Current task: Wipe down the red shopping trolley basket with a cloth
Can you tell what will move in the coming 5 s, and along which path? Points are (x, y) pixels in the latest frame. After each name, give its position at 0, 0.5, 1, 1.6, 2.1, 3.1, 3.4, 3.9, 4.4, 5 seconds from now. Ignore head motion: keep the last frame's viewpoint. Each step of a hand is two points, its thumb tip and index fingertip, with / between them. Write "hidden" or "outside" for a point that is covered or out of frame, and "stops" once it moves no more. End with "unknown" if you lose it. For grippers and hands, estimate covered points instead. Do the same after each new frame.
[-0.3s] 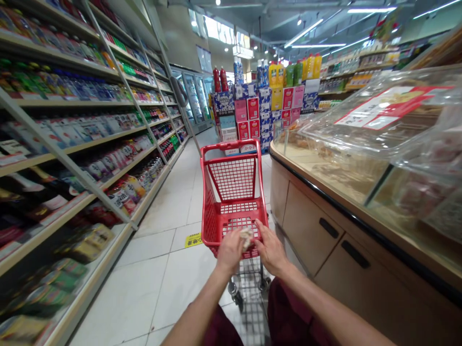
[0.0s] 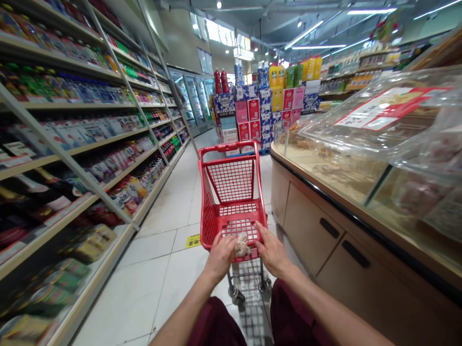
off-white cleaning cloth: (241, 245) (223, 251) (222, 252) (251, 234) (223, 240) (253, 236) (247, 238) (264, 207) (254, 243) (222, 234)
left hand: (235, 248)/(241, 241) (221, 250)/(229, 242) (220, 252)/(228, 243) (244, 235)/(252, 227) (221, 249)/(221, 236) (224, 250)/(229, 232) (229, 252)/(229, 235) (223, 253)/(222, 251) (224, 251)/(223, 244) (229, 246)/(232, 229)
right hand: (257, 241)/(256, 222) (256, 241)/(255, 222) (257, 244)/(255, 225) (254, 246)/(248, 227) (230, 248)/(224, 242) (256, 246)/(248, 239) (259, 253)/(250, 248) (268, 220)/(260, 218) (254, 246)/(245, 243) (264, 236)/(256, 226)

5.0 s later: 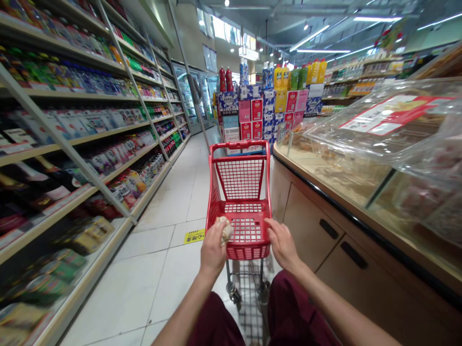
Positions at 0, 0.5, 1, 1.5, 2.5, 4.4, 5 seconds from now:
off-white cleaning cloth: (224, 230) (223, 233) (253, 237) (262, 234) (252, 242) (215, 207) (296, 214)
left hand: (231, 242)/(234, 226) (231, 240)/(239, 232) (246, 242)/(253, 232) (255, 248)/(262, 238) (247, 246)/(250, 241) (211, 214)/(214, 200) unknown
right hand: (266, 233)/(259, 224) (264, 236)/(261, 223) (268, 236)/(267, 221) (266, 240)/(264, 224) (280, 237)/(275, 227) (276, 224)/(274, 209) (296, 213)/(295, 210)

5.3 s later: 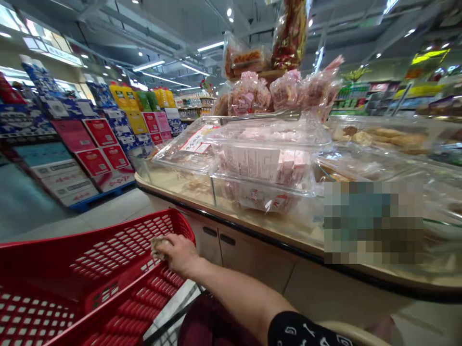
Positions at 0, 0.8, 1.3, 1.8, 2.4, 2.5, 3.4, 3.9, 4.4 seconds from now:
off-white cleaning cloth: (160, 248) (161, 251) (162, 239) (161, 243) (140, 296) (129, 301) (104, 311) (175, 241) (167, 254)
right hand: (158, 262)/(152, 253) (168, 258)/(156, 255) (160, 253)/(142, 252) (168, 251)/(153, 249) (127, 280)/(121, 273) (128, 298)/(114, 289) outside/(65, 339) (183, 238)/(175, 236) (165, 245)/(159, 244)

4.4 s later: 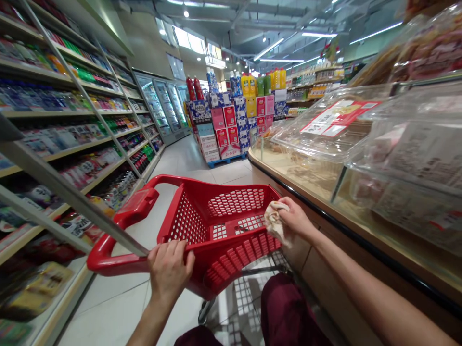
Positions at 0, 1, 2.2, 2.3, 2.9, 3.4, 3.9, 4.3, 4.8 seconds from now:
red shopping trolley: (206, 234) (208, 232) (210, 232) (212, 231) (212, 233) (214, 232) stops
off-white cleaning cloth: (276, 221) (264, 221) (272, 217) (283, 213) (253, 224) (275, 214) (270, 217) (256, 222) (192, 243)
left hand: (189, 250)/(187, 246) (190, 247)/(188, 243) (193, 246)/(195, 238) (193, 246)/(197, 237) (194, 245)/(199, 234) (197, 246)/(201, 235) (198, 246)/(202, 236) (199, 248)/(202, 236) (156, 263)/(141, 243)
right hand: (276, 213)/(271, 209) (273, 226)/(262, 216) (276, 225)/(265, 212) (279, 224)/(269, 210) (266, 228)/(252, 218) (276, 224)/(265, 212) (270, 228)/(259, 214) (258, 232)/(246, 218) (202, 252)/(189, 238)

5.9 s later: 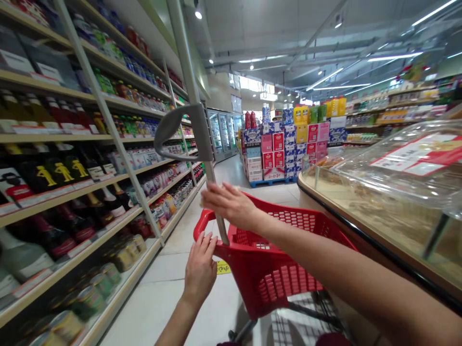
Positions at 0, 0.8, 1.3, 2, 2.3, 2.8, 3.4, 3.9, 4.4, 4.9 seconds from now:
red shopping trolley: (270, 248) (273, 251) (274, 247) (276, 244) (270, 240) (267, 240) (261, 240) (261, 240) stops
off-white cleaning cloth: (210, 198) (226, 210) (251, 295) (256, 243) (265, 243) (298, 244) (339, 248) (311, 249) (336, 295) (313, 266)
left hand: (207, 260)/(218, 238) (208, 262)/(218, 239) (208, 260)/(218, 238) (244, 255)/(248, 236) (243, 252)/(247, 237) (263, 264)/(263, 243) (276, 274)/(274, 249) stops
right hand: (219, 213)/(203, 211) (222, 227)/(208, 225) (241, 299)/(231, 296) (255, 251)/(249, 236) (276, 251)/(268, 242) (309, 257)/(297, 243) (345, 263)/(332, 245) (324, 265)/(311, 248) (350, 300)/(335, 283) (324, 285)/(312, 268)

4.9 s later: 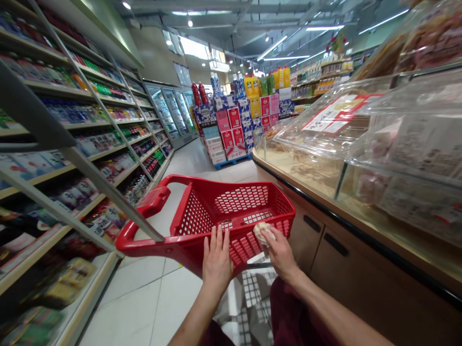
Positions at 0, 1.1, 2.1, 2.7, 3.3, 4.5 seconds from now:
off-white cleaning cloth: (262, 233) (202, 250) (210, 237) (238, 228) (260, 216) (276, 212)
left hand: (231, 255)/(228, 231) (178, 262)/(183, 241) (189, 250)/(191, 230) (191, 252)/(191, 232) stops
right hand: (271, 246)/(261, 235) (213, 258)/(201, 247) (224, 230)/(220, 228) (246, 229)/(238, 224) (269, 222)/(259, 216) (283, 225)/(272, 213)

